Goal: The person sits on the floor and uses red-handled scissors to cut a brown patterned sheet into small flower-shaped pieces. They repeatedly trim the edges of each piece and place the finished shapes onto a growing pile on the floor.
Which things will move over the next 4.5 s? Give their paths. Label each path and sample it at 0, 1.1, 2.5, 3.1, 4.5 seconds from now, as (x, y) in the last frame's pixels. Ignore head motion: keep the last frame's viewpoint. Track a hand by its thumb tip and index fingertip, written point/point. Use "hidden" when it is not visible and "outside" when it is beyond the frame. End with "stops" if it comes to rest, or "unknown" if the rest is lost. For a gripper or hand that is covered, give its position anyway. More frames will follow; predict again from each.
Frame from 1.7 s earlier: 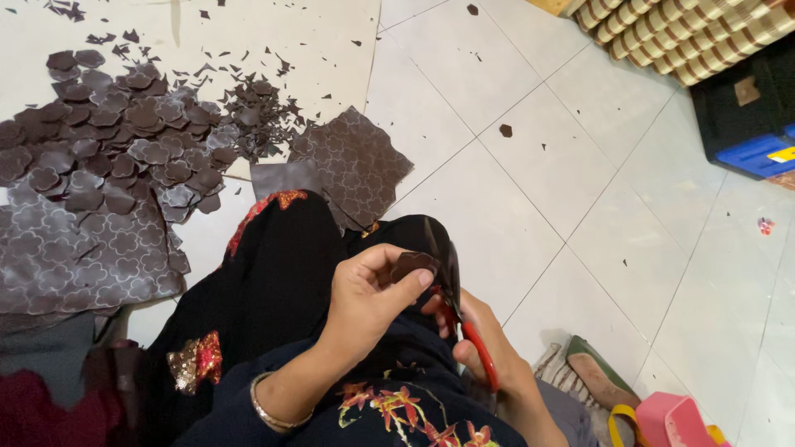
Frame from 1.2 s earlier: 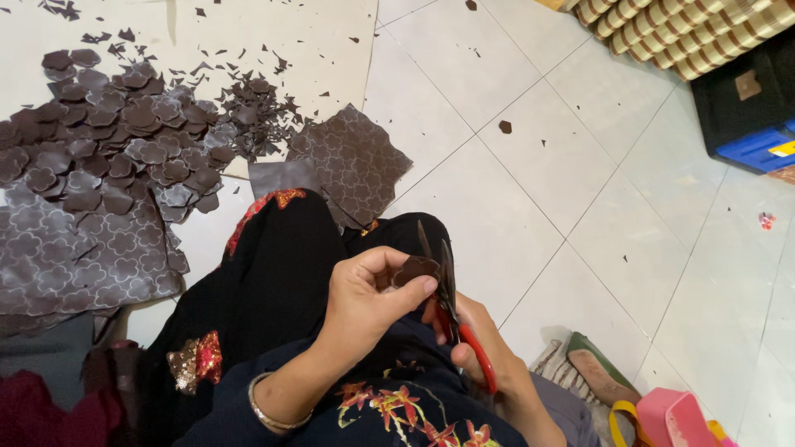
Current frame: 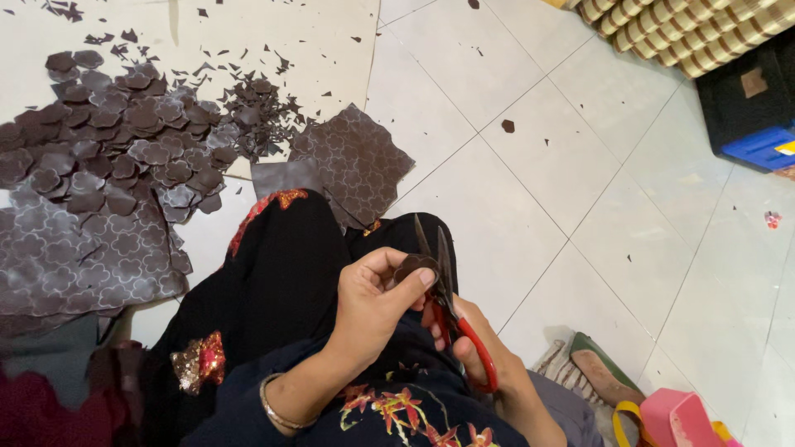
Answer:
red-handled scissors: (450, 310) (429, 292) (390, 288) (369, 285) (361, 290)
small brown flower-shaped piece: (417, 269) (372, 252) (323, 248) stops
left hand: (427, 272)/(423, 275) (383, 258)/(387, 243) (336, 238)/(337, 222) (340, 234)/(338, 217) (340, 234)/(341, 216)
right hand: (473, 346)/(421, 311) (407, 308)/(424, 305) (379, 303)/(382, 290) (360, 297)/(356, 296) (346, 295)/(351, 305)

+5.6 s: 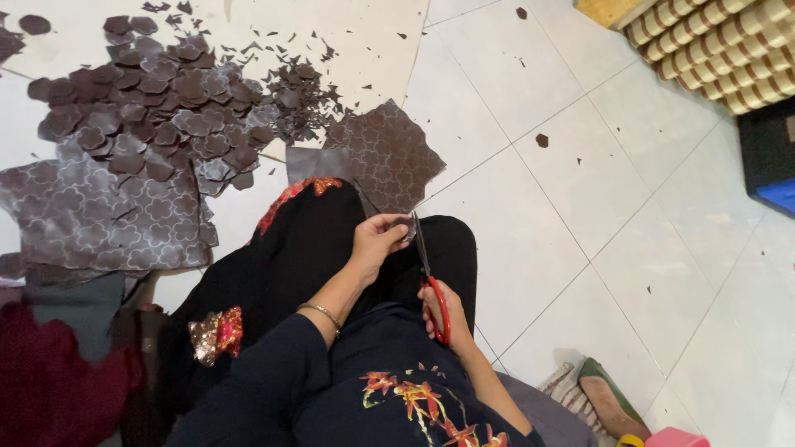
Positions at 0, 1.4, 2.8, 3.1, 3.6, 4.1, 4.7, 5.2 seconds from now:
red-handled scissors: (429, 277) (440, 283) (444, 284) (451, 287) (458, 288) (460, 289) (504, 286) (524, 273)
small brown flower-shaped piece: (405, 228) (203, 184) hidden hidden hidden hidden hidden hidden
brown flower-patterned sheet: (318, 164) (318, 164) (318, 164) (318, 164) (327, 179) (433, 209) (444, 249) (451, 256)
left hand: (412, 218)/(416, 208) (209, 178)/(194, 178) (394, 162)/(379, 148) (389, 196)/(375, 180) (393, 199)/(384, 193) (428, 197)/(408, 171) (450, 281)/(456, 272) (442, 272)/(447, 252)
right hand: (419, 272)/(412, 286) (452, 271)/(422, 295) (457, 271)/(424, 294) (464, 273)/(430, 295) (467, 277)/(433, 298) (469, 279)/(433, 292) (467, 286)/(477, 279) (493, 287)/(512, 278)

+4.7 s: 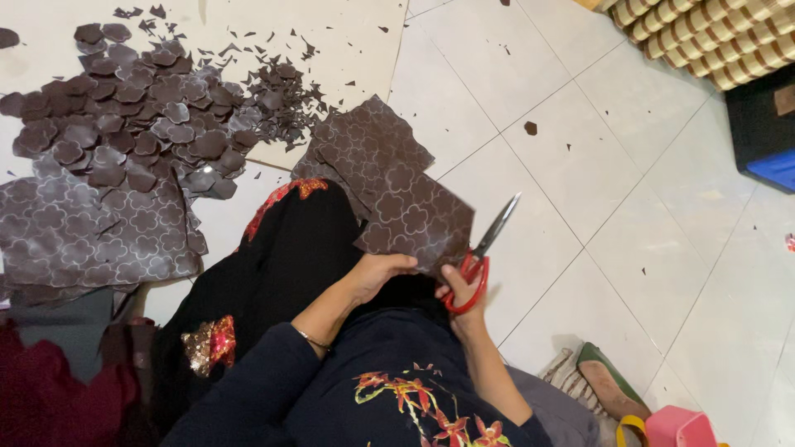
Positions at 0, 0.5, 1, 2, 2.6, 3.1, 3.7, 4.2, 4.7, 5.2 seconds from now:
red-handled scissors: (477, 255) (496, 241) (441, 299) (428, 304) (427, 306) (427, 306) (423, 305) stops
brown flower-patterned sheet: (419, 223) (426, 230) (390, 192) (401, 207) (402, 209) (403, 212) (405, 218) (407, 223) (414, 227) (418, 233)
left hand: (424, 252)/(431, 244) (415, 244)/(421, 225) (393, 225)/(397, 209) (400, 247)/(405, 221) (403, 249)/(408, 223) (404, 252)/(409, 228) (405, 257)/(407, 233) (403, 261)/(408, 233) (403, 266)/(410, 241) (404, 273)/(412, 246)
right hand: (441, 257)/(452, 250) (467, 257)/(485, 247) (429, 318)/(430, 312) (420, 318)/(421, 324) (418, 315)/(421, 325) (418, 313)/(422, 326) (413, 308)/(416, 324) (412, 309)/(411, 321) stops

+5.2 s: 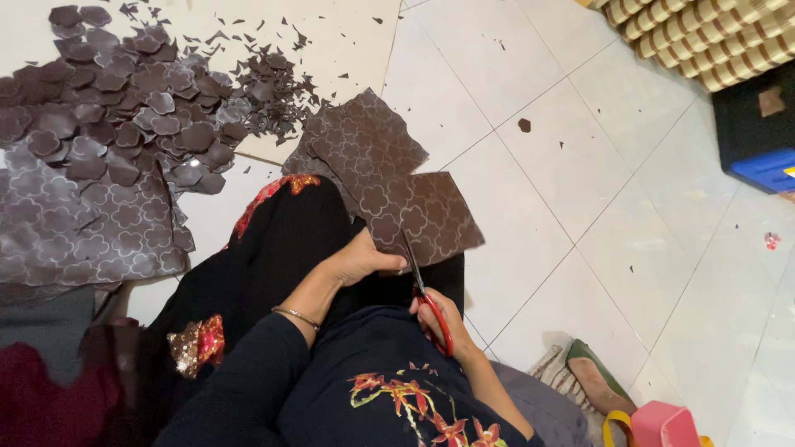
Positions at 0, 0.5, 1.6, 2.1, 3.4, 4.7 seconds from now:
brown flower-patterned sheet: (419, 221) (421, 221) (412, 228) (422, 231) (430, 240) (435, 250)
left hand: (407, 262)/(414, 233) (407, 264)/(412, 232) (401, 235)/(410, 218) (401, 244)/(408, 211) (404, 255)/(410, 218) (405, 264)/(415, 226)

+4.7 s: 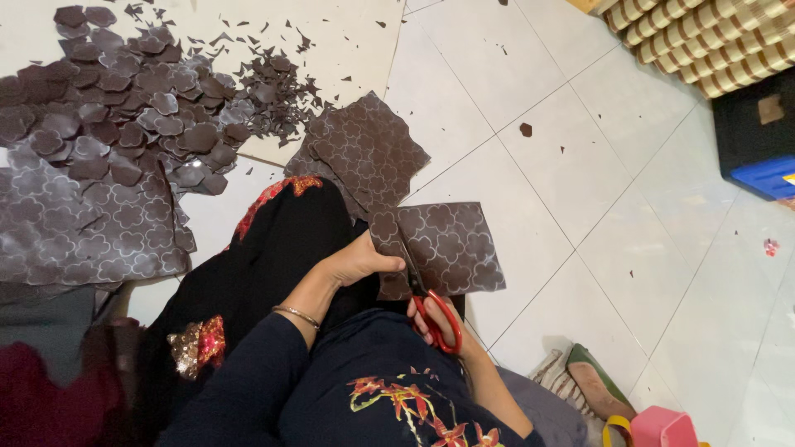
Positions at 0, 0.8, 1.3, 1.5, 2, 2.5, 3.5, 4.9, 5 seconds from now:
red-handled scissors: (417, 284) (417, 284) (417, 287) (415, 287) (415, 286) (415, 286) (416, 280) (496, 270) (470, 280)
left hand: (407, 263)/(418, 226) (407, 262)/(418, 227) (406, 257)/(417, 224) (406, 258)/(420, 227) (407, 262)/(421, 230) (404, 264)/(417, 226) (409, 269)/(424, 242) (415, 242)/(415, 211) (411, 239)/(408, 207)
right hand: (426, 292)/(408, 311) (424, 291)/(409, 313) (418, 292)/(408, 314) (419, 292)/(404, 313) (419, 292)/(410, 315) (421, 289)/(403, 312) (426, 284)/(405, 308) (487, 307)/(468, 277) (468, 317)/(448, 287)

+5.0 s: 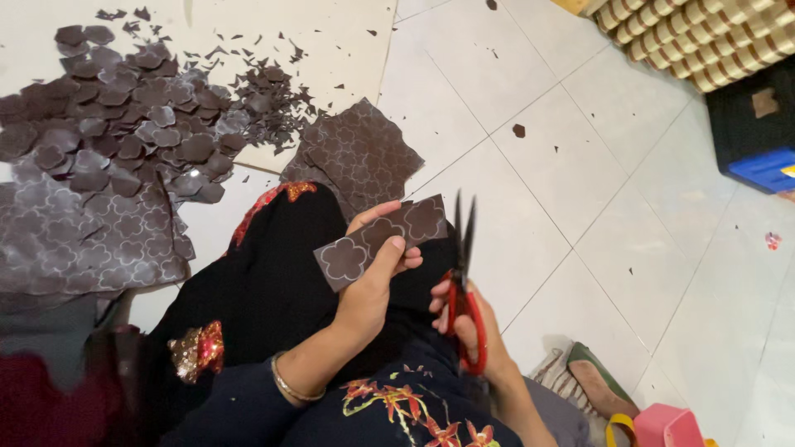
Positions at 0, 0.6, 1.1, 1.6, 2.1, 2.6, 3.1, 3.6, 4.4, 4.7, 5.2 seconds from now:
red-handled scissors: (460, 278) (424, 295) (422, 292) (420, 290) (420, 289) (424, 290) (428, 292) (435, 295) (442, 296) stops
brown flower-patterned strip: (379, 241) (379, 245) (379, 251) (378, 252) (375, 253) (377, 254) (377, 256) (366, 267) (363, 262) (363, 257) (362, 251)
left hand: (396, 239)/(394, 207) (401, 244)/(392, 212) (402, 247)/(393, 214) (400, 248)/(392, 213) (398, 249)/(388, 215) (399, 250)/(388, 214) (401, 253)/(387, 213) (401, 258)/(391, 212) (400, 256)/(396, 212) (400, 256)/(396, 213) (396, 263)/(403, 220)
right hand: (457, 315)/(439, 286) (434, 348)/(406, 305) (434, 349)/(399, 291) (443, 347)/(398, 298) (445, 344)/(414, 317) (449, 344)/(418, 317) (456, 344)/(424, 319) (467, 344)/(433, 322) (476, 338)/(445, 325) (477, 335)/(450, 329) (480, 332)/(458, 337)

